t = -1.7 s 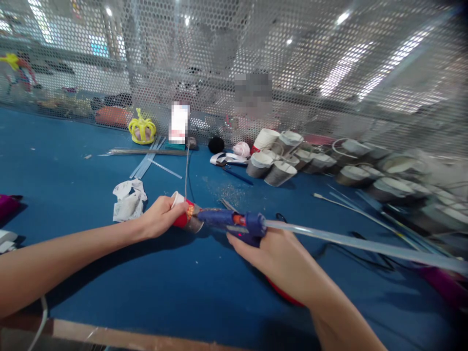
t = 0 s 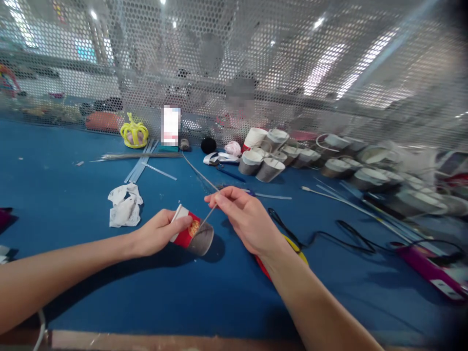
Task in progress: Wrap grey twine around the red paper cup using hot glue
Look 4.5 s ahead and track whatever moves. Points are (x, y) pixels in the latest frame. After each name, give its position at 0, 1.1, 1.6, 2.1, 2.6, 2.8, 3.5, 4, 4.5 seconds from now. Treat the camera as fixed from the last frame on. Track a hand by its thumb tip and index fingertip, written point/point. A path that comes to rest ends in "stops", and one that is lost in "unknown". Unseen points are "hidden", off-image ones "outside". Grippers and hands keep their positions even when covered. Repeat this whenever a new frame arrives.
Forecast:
grey twine strand: (208, 183) (200, 191) (196, 193) (194, 192) (195, 193) (195, 191) (194, 192) (192, 194) (182, 190)
left hand: (190, 217)/(179, 236) (191, 232)/(174, 252) (189, 239)/(177, 256) (193, 242)/(185, 255) (197, 249)/(193, 247) (198, 235)/(197, 235) (194, 243)/(189, 244) (195, 244)/(185, 247) (194, 222)/(179, 235)
right hand: (216, 197)/(215, 202) (206, 203)/(207, 210) (199, 210)/(200, 218) (200, 209)/(202, 218) (203, 208)/(204, 215) (201, 211)/(202, 217) (201, 210)/(201, 217) (203, 203)/(197, 214) (197, 209)/(181, 216)

